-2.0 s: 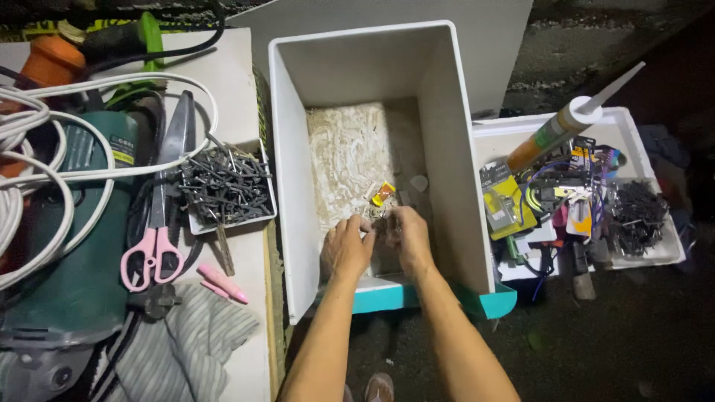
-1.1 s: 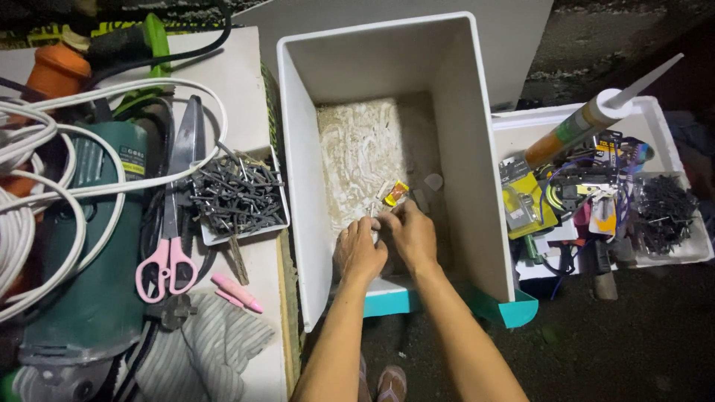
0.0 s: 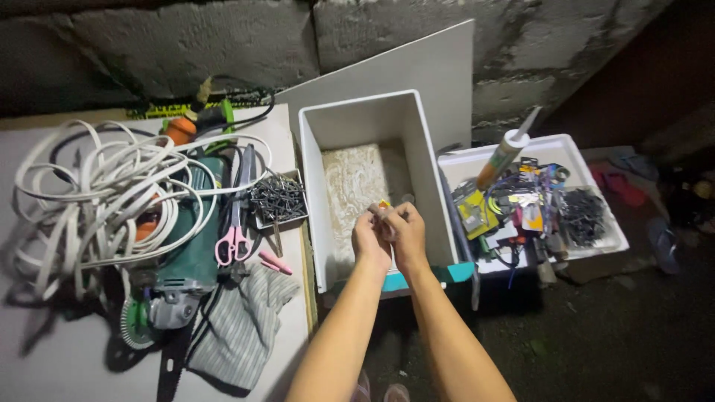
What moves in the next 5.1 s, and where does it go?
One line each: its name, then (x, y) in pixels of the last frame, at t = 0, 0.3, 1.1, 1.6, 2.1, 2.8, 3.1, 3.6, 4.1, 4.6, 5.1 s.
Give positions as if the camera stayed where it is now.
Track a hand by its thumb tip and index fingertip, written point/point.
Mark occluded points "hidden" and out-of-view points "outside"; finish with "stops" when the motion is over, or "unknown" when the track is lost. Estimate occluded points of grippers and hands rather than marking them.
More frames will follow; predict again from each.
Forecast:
handful of small dark screws: (383, 226) (405, 216) (587, 211) (583, 216) hidden hidden hidden hidden hidden hidden hidden
left hand: (370, 211)/(378, 210) (387, 193)/(402, 192) (573, 191)/(581, 195) (568, 190)/(571, 199) (570, 182)/(566, 191) (417, 168)/(409, 156) (354, 203)/(351, 187) (331, 217)/(331, 189) (335, 214)/(331, 187) (334, 217)/(331, 194) (333, 218)/(330, 195)
right hand: (387, 213)/(394, 219) (409, 198)/(419, 194) (604, 203)/(600, 199) (599, 206)/(588, 202) (598, 217)/(583, 214) (477, 169)/(468, 161) (430, 175)/(422, 164) (418, 178)/(412, 179) (417, 177)/(415, 191) (419, 180)/(414, 173) (418, 180)/(413, 175)

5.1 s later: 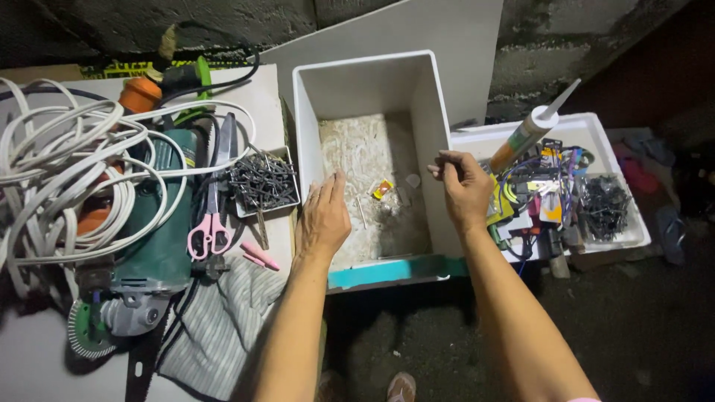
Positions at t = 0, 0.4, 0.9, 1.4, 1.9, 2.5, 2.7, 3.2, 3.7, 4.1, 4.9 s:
left hand: (340, 200)/(338, 172) (338, 199)/(336, 169) (341, 203)/(347, 178) (355, 206)/(359, 186) (350, 214)/(357, 191) (356, 232)/(359, 218) (357, 230)/(361, 212) (356, 228)/(361, 204) (360, 225)/(363, 207) stops
right hand: (448, 161)/(442, 154) (442, 166)/(436, 156) (431, 175)/(423, 158) (422, 182)/(417, 174) (422, 222)/(423, 222) (412, 239)/(411, 234) (410, 240)/(410, 236) (405, 208)/(398, 217) (412, 226)/(408, 214) (395, 223)/(394, 206) (396, 228)/(397, 215)

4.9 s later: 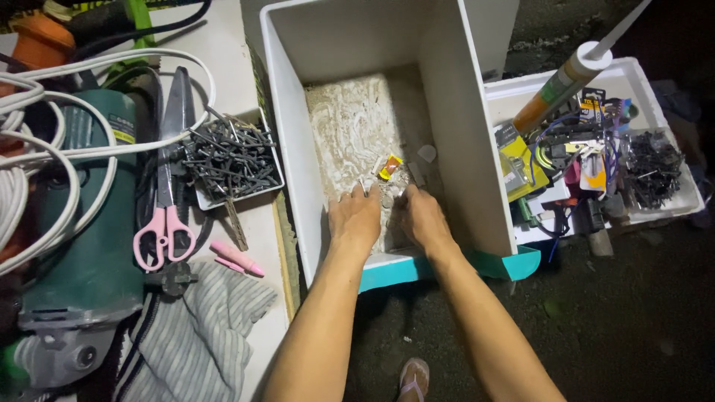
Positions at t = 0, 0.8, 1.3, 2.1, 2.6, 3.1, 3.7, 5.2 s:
small bunch of silver nails: hidden hidden hidden hidden hidden (384, 193) (379, 192) (383, 175)
left hand: (366, 211)/(372, 188) (375, 202)/(378, 192) (386, 209)/(376, 195) (385, 197)/(383, 189) (395, 195)/(389, 191) (399, 187)/(395, 188) (364, 170)/(380, 171) (377, 153)/(386, 148)
right hand: (407, 214)/(408, 198) (414, 222)/(414, 218) (428, 219)/(425, 215) (431, 218)/(427, 220) (420, 180)/(418, 172) (425, 192)/(427, 191) (427, 184)/(428, 178) (411, 250)/(403, 243)

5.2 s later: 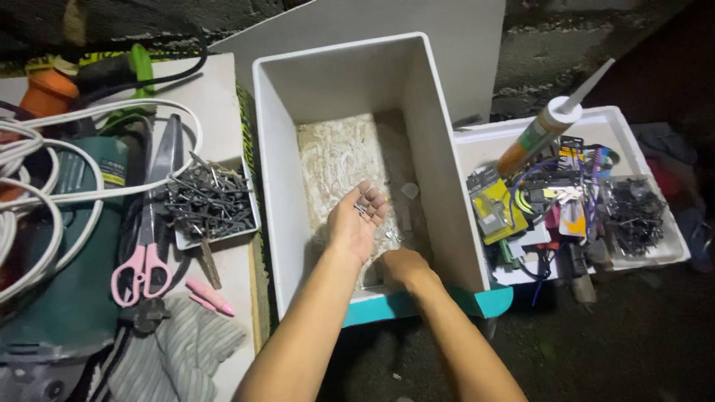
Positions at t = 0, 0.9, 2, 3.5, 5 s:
small bunch of silver nails: (362, 209) (344, 208) (312, 170) (316, 173) hidden
left hand: (357, 189)/(365, 184) (331, 189)/(343, 183) (301, 155)/(306, 155) (299, 162)/(309, 163) (48, 202)/(154, 147)
right hand: (391, 280)/(384, 273) (375, 193)/(379, 192) (314, 153)/(301, 134) (344, 132)/(346, 131) (222, 167)/(174, 156)

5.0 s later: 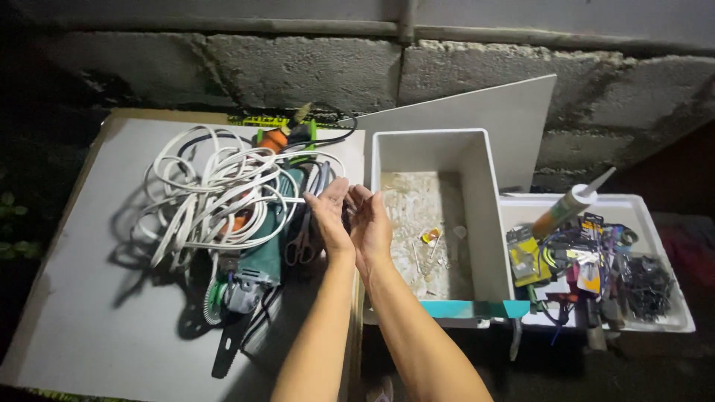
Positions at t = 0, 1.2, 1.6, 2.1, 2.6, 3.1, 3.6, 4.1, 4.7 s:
left hand: (306, 199)/(339, 181) (344, 189)/(351, 174) (404, 203)/(398, 181) (390, 232)/(390, 199) (392, 229)/(396, 204) (392, 230)/(395, 203) (392, 233)/(395, 204) (394, 230)/(398, 205) (398, 229)/(403, 205)
right hand: (381, 194)/(356, 186) (402, 190)/(373, 186) (437, 189)/(433, 182) (490, 232)/(482, 205) (487, 244)/(482, 209) (483, 233)/(480, 210) (482, 235)/(478, 210) (485, 231)/(481, 210) (490, 231)/(487, 202)

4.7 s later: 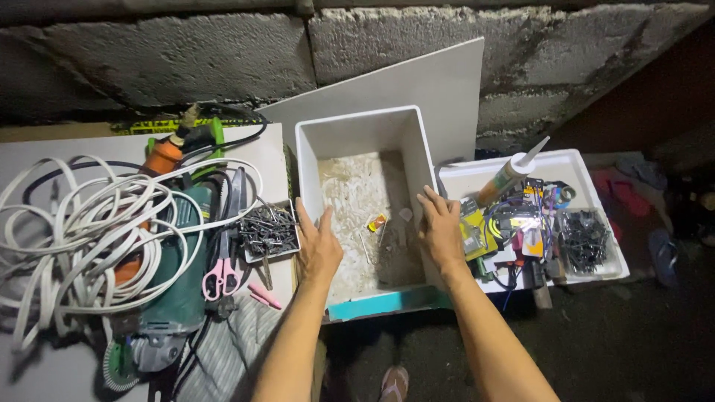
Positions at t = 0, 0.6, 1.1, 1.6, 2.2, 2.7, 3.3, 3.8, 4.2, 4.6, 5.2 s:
single thin nail: hidden hidden hidden hidden hidden hidden hidden hidden (371, 223) (297, 221) hidden
left hand: (326, 235)/(329, 208) (320, 232)/(323, 208) (334, 243)/(341, 217) (358, 262)/(361, 252) (361, 284)/(364, 281) (357, 277)/(361, 275) (352, 267)/(358, 265) (358, 243)/(363, 228) (329, 234)/(338, 209) (247, 249)/(249, 222) (252, 245)/(257, 219)
right hand: (425, 226)/(419, 196) (426, 220)/(435, 187) (436, 228)/(428, 193) (387, 260)/(387, 257) (380, 286)/(384, 282) (367, 283)/(375, 281) (374, 279)/(377, 278) (384, 233)/(389, 228) (373, 217)/(377, 211) (304, 219)/(310, 219) (311, 219)/(312, 211)

